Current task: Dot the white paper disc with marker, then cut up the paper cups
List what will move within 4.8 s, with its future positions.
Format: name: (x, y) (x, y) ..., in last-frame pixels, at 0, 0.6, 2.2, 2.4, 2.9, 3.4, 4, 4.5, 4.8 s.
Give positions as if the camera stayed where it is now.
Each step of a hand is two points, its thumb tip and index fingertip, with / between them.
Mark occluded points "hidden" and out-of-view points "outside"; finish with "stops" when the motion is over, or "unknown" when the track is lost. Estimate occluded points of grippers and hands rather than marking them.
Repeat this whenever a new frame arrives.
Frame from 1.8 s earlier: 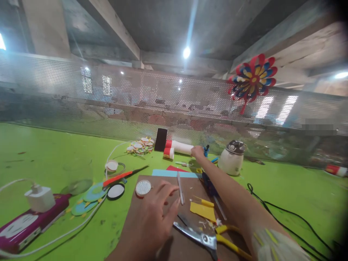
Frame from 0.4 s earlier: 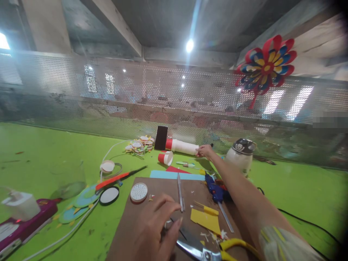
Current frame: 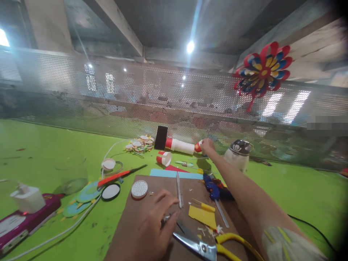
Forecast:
red and white paper cup: (200, 147) (160, 191) (164, 197) (166, 199) (168, 200) (166, 197) (166, 188) (180, 188) (180, 189)
red and white paper cup: (164, 158) (164, 158) hidden (195, 151) (193, 149) hidden hidden hidden hidden
left hand: (173, 213)/(180, 206) (160, 192)/(159, 168) (170, 200)/(165, 173) (171, 203)/(166, 174) (173, 206)/(170, 175) (173, 203)/(169, 176) (175, 194)/(166, 169) (192, 188)/(180, 167) (187, 206)/(179, 164)
right hand: (198, 142)/(201, 140) (160, 178)/(164, 182) unknown

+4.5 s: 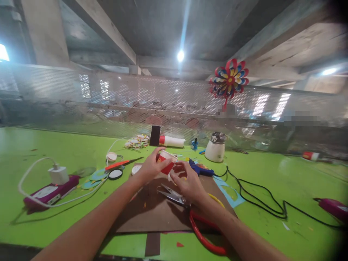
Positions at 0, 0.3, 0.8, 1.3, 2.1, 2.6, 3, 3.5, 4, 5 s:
red and white paper cup: (166, 162) (166, 162) (169, 163) (169, 160) (170, 161) (168, 159) (154, 151) (144, 153) (139, 153) (131, 152)
left hand: (173, 158)/(167, 149) (170, 171)/(166, 147) (164, 173)/(169, 154) (167, 161)/(161, 154) (167, 164)/(166, 151) (164, 160)/(162, 153) (150, 148)/(147, 140) (141, 147)/(144, 144) (133, 145)/(141, 146) (124, 145)/(130, 145)
right hand: (171, 174)/(174, 166) (171, 172)/(174, 161) (171, 174)/(168, 173) (175, 173)/(171, 169) (179, 167)/(177, 171) (176, 170)/(173, 171) (172, 184)/(170, 187) (191, 210)/(187, 201) (211, 229)/(188, 197) (210, 229)/(188, 197)

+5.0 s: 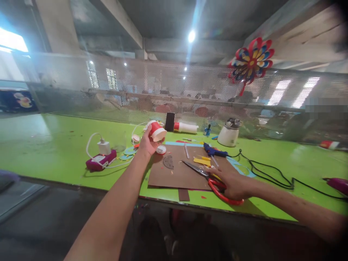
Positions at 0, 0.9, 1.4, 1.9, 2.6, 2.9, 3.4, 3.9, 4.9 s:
red and white paper cup: (157, 132) (161, 128) (161, 129) (163, 129) (166, 130) (166, 130) (168, 131) (170, 132) (173, 135)
large scissors with red and yellow handles: (208, 176) (197, 164) (188, 158) (189, 158) (190, 159) (189, 158) (190, 157) (190, 157) (191, 159)
left hand: (152, 126)/(155, 127) (156, 123)/(160, 123) (156, 122)/(163, 122) unknown
right hand: (226, 192)/(206, 170) (188, 159)/(188, 163) (179, 151)/(178, 158) (181, 152)/(180, 156) (181, 154)/(183, 164) (180, 154)/(185, 165) (183, 152)/(187, 163) (183, 151)/(189, 165) (184, 154)/(190, 168)

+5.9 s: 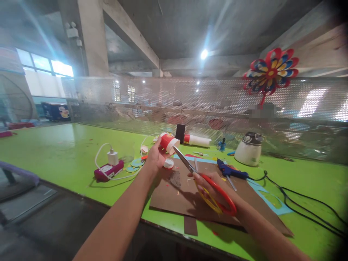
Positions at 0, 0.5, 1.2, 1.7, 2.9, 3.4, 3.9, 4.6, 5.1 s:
red and white paper cup: (169, 143) (169, 143) (173, 144) (173, 143) (166, 145) (166, 145) (170, 142) (175, 145) (177, 147)
large scissors with red and yellow handles: (200, 178) (199, 181) (200, 178) (202, 175) (206, 173) (206, 174) (203, 174) (204, 175) (207, 177)
left hand: (162, 137)/(166, 136) (161, 138)/(165, 139) (165, 140)/(168, 140) (167, 139)/(169, 137) (162, 139)/(168, 139) (159, 139)/(165, 138) (162, 138)/(166, 137) (171, 141)/(172, 138) (171, 142)/(173, 140)
right hand: (193, 174)/(191, 184) (188, 178)/(185, 180) (190, 175)/(189, 172) (196, 172)/(194, 182) (201, 169)/(202, 184) (199, 169)/(201, 180) (195, 174)/(192, 177) (197, 171)/(196, 180) (206, 170)/(193, 176)

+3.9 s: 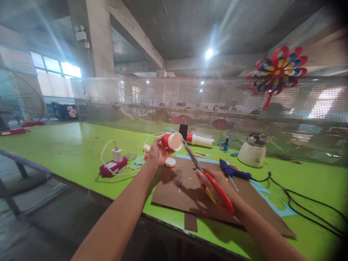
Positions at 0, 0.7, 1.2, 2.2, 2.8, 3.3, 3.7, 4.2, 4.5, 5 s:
red and white paper cup: (172, 141) (177, 144) (179, 146) (184, 150) (187, 150) (186, 147) (185, 147) (185, 148) (185, 148) (187, 151)
large scissors with red and yellow handles: (204, 173) (205, 174) (208, 175) (211, 176) (212, 175) (208, 177) (208, 178) (209, 177) stops
left hand: (164, 137)/(169, 136) (173, 140)/(174, 137) (174, 141)/(176, 139) (179, 146)/(180, 140) (180, 147)/(182, 139) (178, 148)/(181, 136) (178, 148)/(180, 137) (178, 148)/(181, 139) (177, 148)/(181, 140) (180, 148)/(184, 144)
right hand: (196, 172)/(193, 175) (198, 169)/(197, 179) (208, 169)/(195, 175) (211, 169)/(197, 178) (208, 169)/(198, 177) (199, 177)/(195, 177) (198, 178)/(194, 177) (199, 175)/(202, 184) (199, 175)/(204, 185) (207, 173)/(196, 178)

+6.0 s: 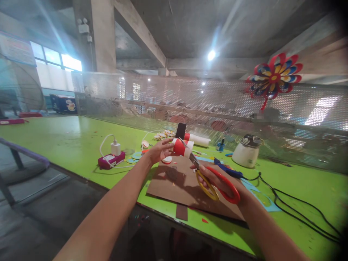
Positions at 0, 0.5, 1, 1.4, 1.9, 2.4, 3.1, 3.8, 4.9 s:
large scissors with red and yellow handles: (203, 170) (208, 173) (211, 175) (212, 175) (202, 169) (199, 169) (202, 169) stops
left hand: (175, 145)/(178, 141) (177, 149)/(179, 141) (180, 154)/(180, 143) (179, 154)/(179, 142) (179, 148)/(177, 137) (182, 151)/(178, 139) (182, 146)/(179, 139) (181, 146)/(180, 141) (184, 146)/(181, 137)
right hand: (199, 167)/(191, 173) (197, 174)/(195, 172) (201, 177)/(199, 177) (200, 177)/(199, 174) (192, 171)/(197, 165) (191, 172)/(194, 163) (192, 168)/(193, 166) (193, 173)/(195, 161) (198, 170)/(193, 166)

